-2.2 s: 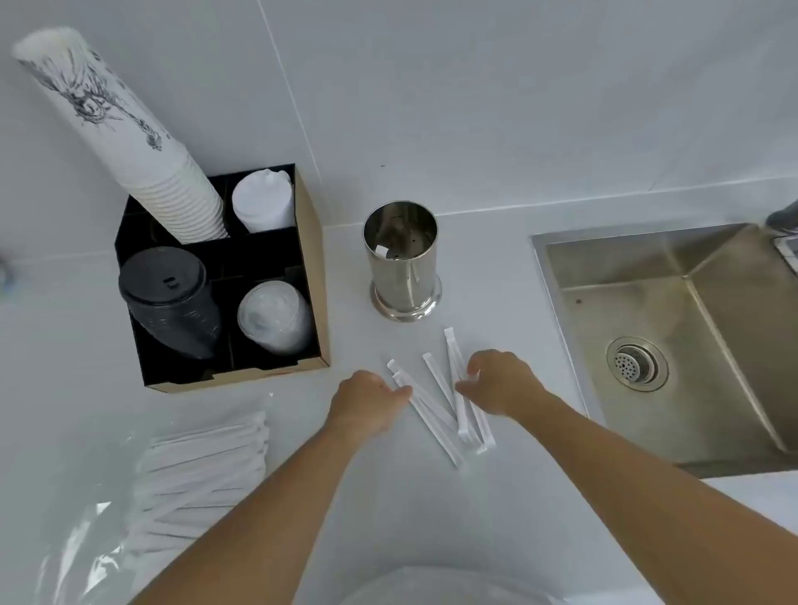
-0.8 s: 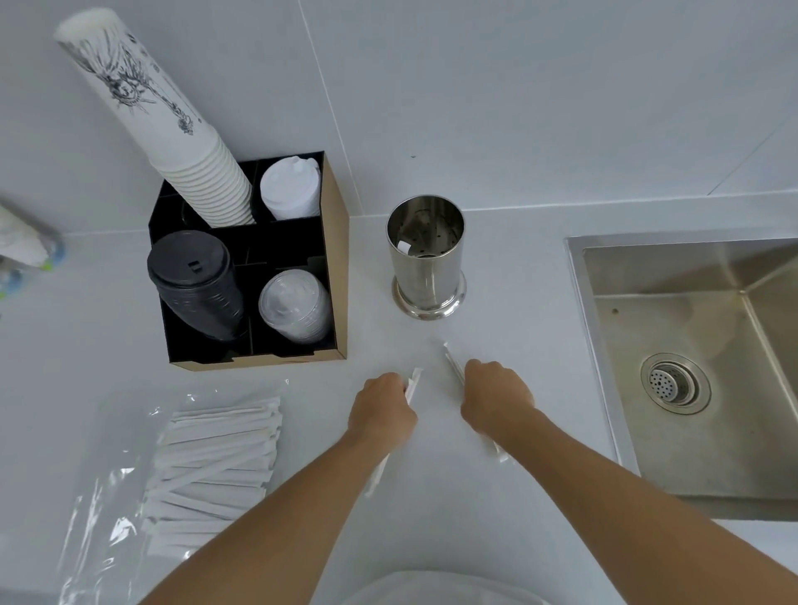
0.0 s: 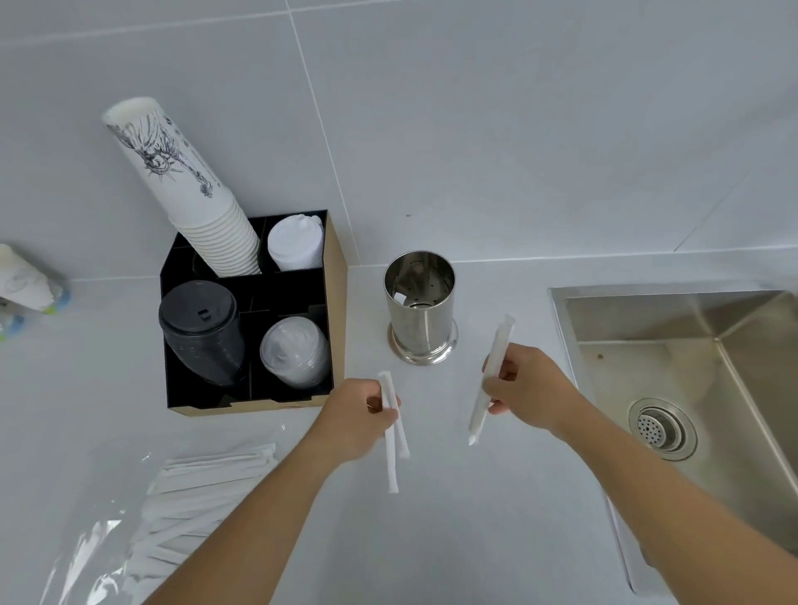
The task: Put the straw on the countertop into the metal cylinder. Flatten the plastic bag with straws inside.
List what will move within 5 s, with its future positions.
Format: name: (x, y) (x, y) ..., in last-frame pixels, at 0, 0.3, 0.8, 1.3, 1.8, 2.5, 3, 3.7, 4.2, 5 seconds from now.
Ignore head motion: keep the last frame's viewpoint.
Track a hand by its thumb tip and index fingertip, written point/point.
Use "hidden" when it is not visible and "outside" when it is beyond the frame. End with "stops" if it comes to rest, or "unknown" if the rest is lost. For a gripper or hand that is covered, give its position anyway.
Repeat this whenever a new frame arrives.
white paper-wrapped straws: (391, 427) (392, 399) (373, 278) (389, 261) (394, 283) (399, 289) (399, 289) hidden hidden hidden
white paper-wrapped straws: (491, 379) (501, 327) (507, 230) (457, 253) (428, 288) stops
clear plastic bag: (168, 524) (168, 524) (168, 524) (168, 524) (168, 524) (168, 524) (168, 524) (168, 524) (168, 524) (8, 585)
large bundle of wrapped straws: (197, 514) (197, 514) (197, 514) (197, 514) (197, 514) (197, 514) (197, 514) (197, 514) (197, 514) (54, 569)
left hand: (389, 412)/(398, 414) (391, 380)/(393, 380) (375, 269)/(376, 267) (388, 259)/(389, 259) (399, 291)/(399, 288) (387, 288)/(394, 282) (331, 335)/(339, 336) (112, 470)/(126, 469) (59, 504)/(65, 503) (87, 521)/(87, 530)
right hand: (491, 385)/(483, 381) (493, 331)/(490, 329) (492, 238)/(488, 240) (452, 255)/(447, 261) (424, 290)/(424, 293) (450, 279)/(438, 284) (467, 283)/(454, 285) (347, 405)/(338, 412) (285, 481)/(289, 483) (260, 529)/(255, 536)

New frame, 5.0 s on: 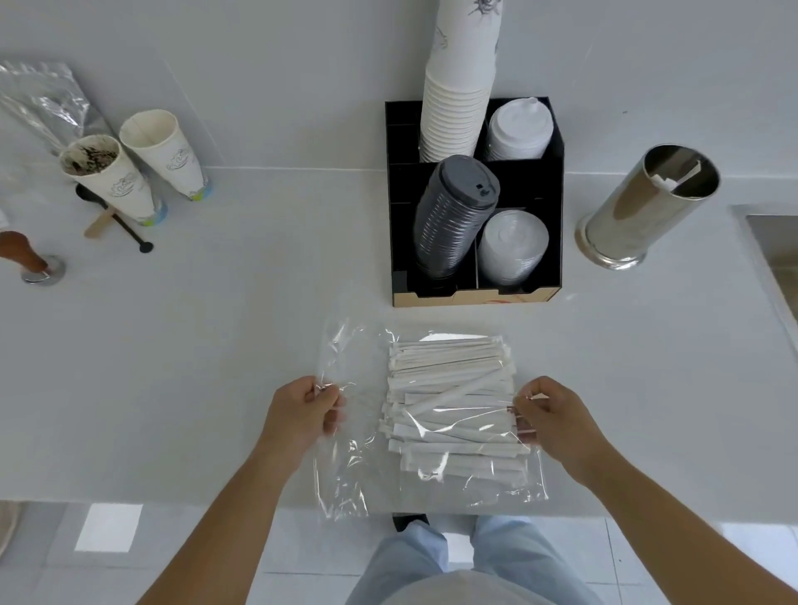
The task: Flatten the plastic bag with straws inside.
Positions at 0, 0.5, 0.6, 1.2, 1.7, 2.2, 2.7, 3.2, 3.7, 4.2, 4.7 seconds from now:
clear plastic bag: (424, 418) (512, 418) (542, 418) (690, 404) (703, 398) (690, 397) (679, 398) (691, 394) (688, 394) stops
large bundle of wrapped straws: (454, 408) (521, 403) (543, 404) (661, 393) (668, 393) (660, 395) (652, 397) (671, 393) stops
left hand: (334, 396)/(336, 403) (409, 386)/(413, 393) (439, 384)/(443, 391) (582, 367)/(586, 374) (617, 365)/(598, 327) (648, 384)/(624, 336) (615, 318)/(606, 305) (603, 306)/(610, 308) (618, 317)/(609, 323) (586, 327)/(604, 319) (568, 331)/(585, 326)
right hand: (517, 404)/(522, 408) (612, 397)/(615, 401) (648, 398)/(650, 403) (791, 389)/(796, 392) (784, 400)/(795, 364) (711, 371)/(692, 336) (702, 379)/(686, 349) (646, 354)/(635, 319) (637, 348)/(621, 314) (648, 356)/(633, 326) (651, 355)/(634, 322)

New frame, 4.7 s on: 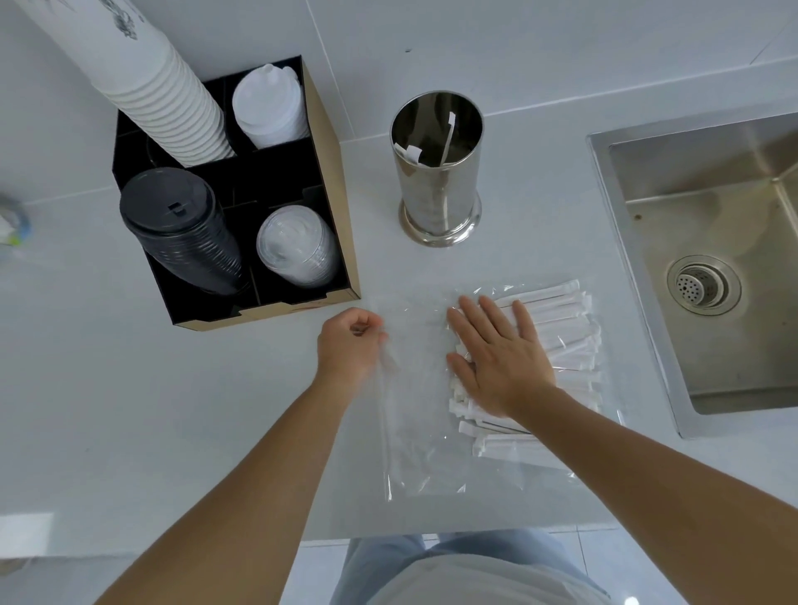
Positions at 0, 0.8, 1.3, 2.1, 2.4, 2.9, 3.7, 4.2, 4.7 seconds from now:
clear plastic bag: (491, 389) (491, 385) (479, 385) (481, 389) (471, 389) (457, 394) (463, 395) (476, 396) (485, 394)
large bundle of wrapped straws: (530, 374) (529, 373) (530, 374) (529, 379) (531, 377) (523, 381) (524, 396) (533, 390) (535, 388)
left hand: (376, 332)/(384, 327) (402, 342)/(390, 332) (353, 380)/(369, 375) (360, 402)/(363, 403) (336, 419)/(343, 412) (326, 413)/(325, 408) (362, 469)/(358, 453) (439, 492)/(437, 482) (511, 480)/(516, 489)
right hand: (453, 350)/(454, 309) (454, 352)/(455, 310) (456, 353)/(456, 314) (456, 354)/(455, 313) (456, 354)/(457, 315) (453, 351)/(455, 311) (538, 336)/(535, 303) (551, 281)/(545, 284) (531, 286)/(534, 297)

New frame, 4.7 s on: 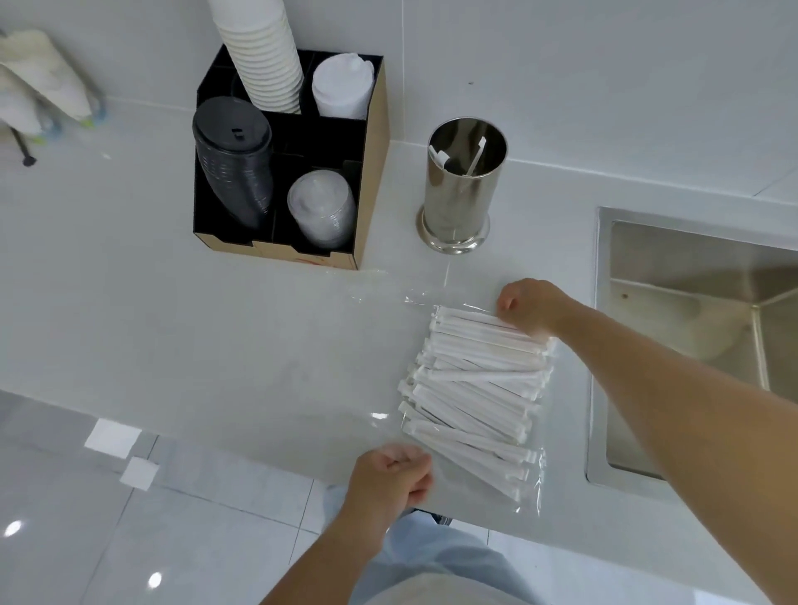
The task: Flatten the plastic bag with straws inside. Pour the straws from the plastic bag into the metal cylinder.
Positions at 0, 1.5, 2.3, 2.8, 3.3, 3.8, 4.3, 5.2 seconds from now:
clear plastic bag: (434, 384) (377, 200) (364, 50) outside outside outside (677, 58) outside
large bundle of wrapped straws: (478, 393) (446, 266) (387, 162) (382, 107) (440, 83) (537, 138) (619, 212) (678, 180)
left hand: (428, 462)/(430, 472) (384, 304)/(396, 316) (349, 161)/(403, 153) (366, 67)/(439, 71) (404, 16)/outside (474, 62)/(520, 48) (464, 137)/(494, 115) (475, 107)/(526, 111)
right hand: (506, 309)/(505, 318) (537, 78)/(536, 107) outside unknown

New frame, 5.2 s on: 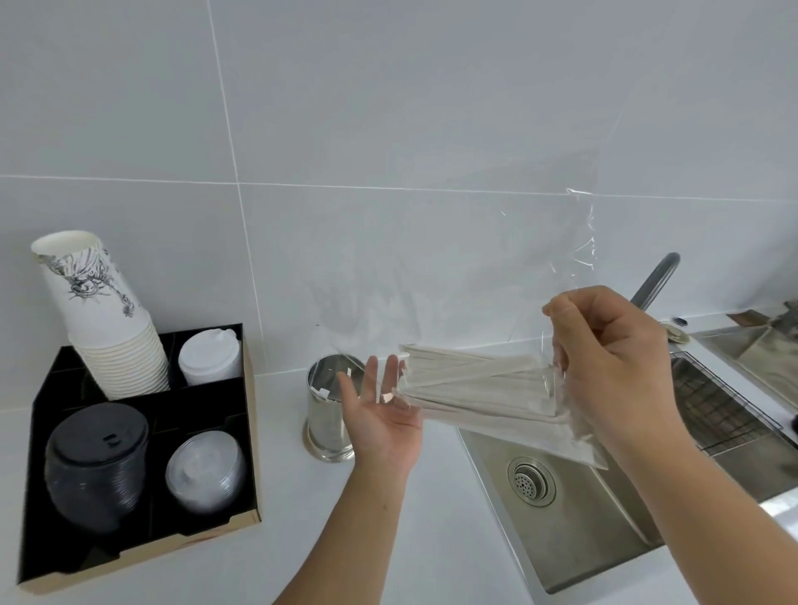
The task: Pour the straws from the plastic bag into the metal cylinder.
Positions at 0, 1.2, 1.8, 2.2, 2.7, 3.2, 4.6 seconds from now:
clear plastic bag: (468, 312) (462, 306) (428, 310) (414, 310) (396, 304) (390, 296) (358, 269)
large bundle of wrapped straws: (489, 398) (470, 383) (449, 380) (428, 380) (402, 376) (371, 374) (355, 357)
left hand: (350, 365)/(381, 356) (361, 378)/(374, 364) (376, 353)/(412, 344) (371, 362)/(396, 353) (364, 365)/(386, 351) (359, 360)/(381, 349) (341, 358)/(369, 352)
right hand: (555, 298)/(548, 319) (539, 281)/(526, 300) (498, 277)/(488, 293) (488, 286)/(479, 303) (463, 279)/(460, 301) (450, 263)/(446, 285) (390, 197)/(392, 216)

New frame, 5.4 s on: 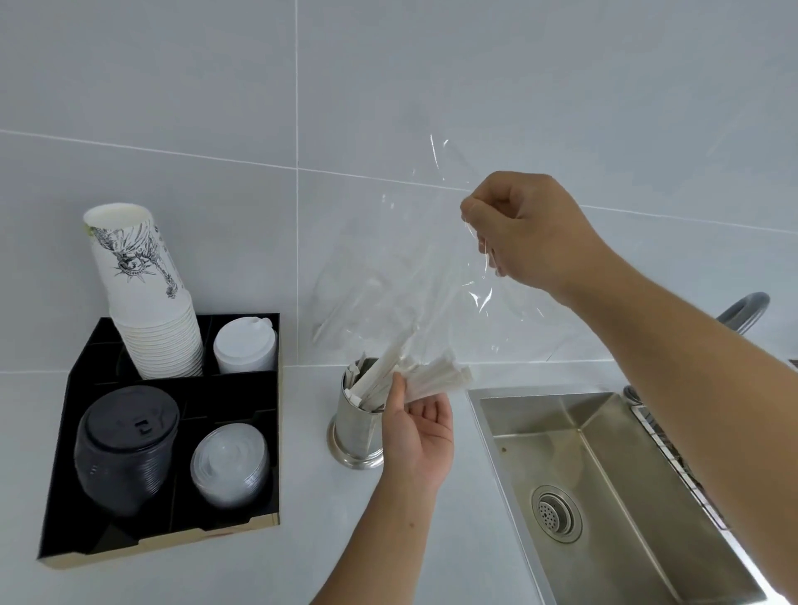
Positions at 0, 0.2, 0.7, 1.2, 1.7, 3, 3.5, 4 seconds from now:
clear plastic bag: (424, 274) (422, 272) (421, 269) (405, 272) (417, 267) (386, 272) (377, 269) (378, 277)
large bundle of wrapped straws: (401, 374) (400, 375) (389, 370) (381, 367) (380, 368) (370, 376) stops
left hand: (406, 371)/(420, 369) (409, 375)/(420, 372) (391, 375)/(421, 376) (392, 373)/(405, 369) (387, 384)/(411, 388) (406, 385)/(422, 384) (401, 387)/(421, 388) (400, 389)/(421, 392)
right hand: (470, 200)/(470, 224) (467, 202)/(466, 225) (468, 201)/(460, 217) (448, 221)/(439, 238) (464, 201)/(459, 218) (398, 304)/(397, 290) (383, 319)/(377, 309) (388, 309)/(375, 302)

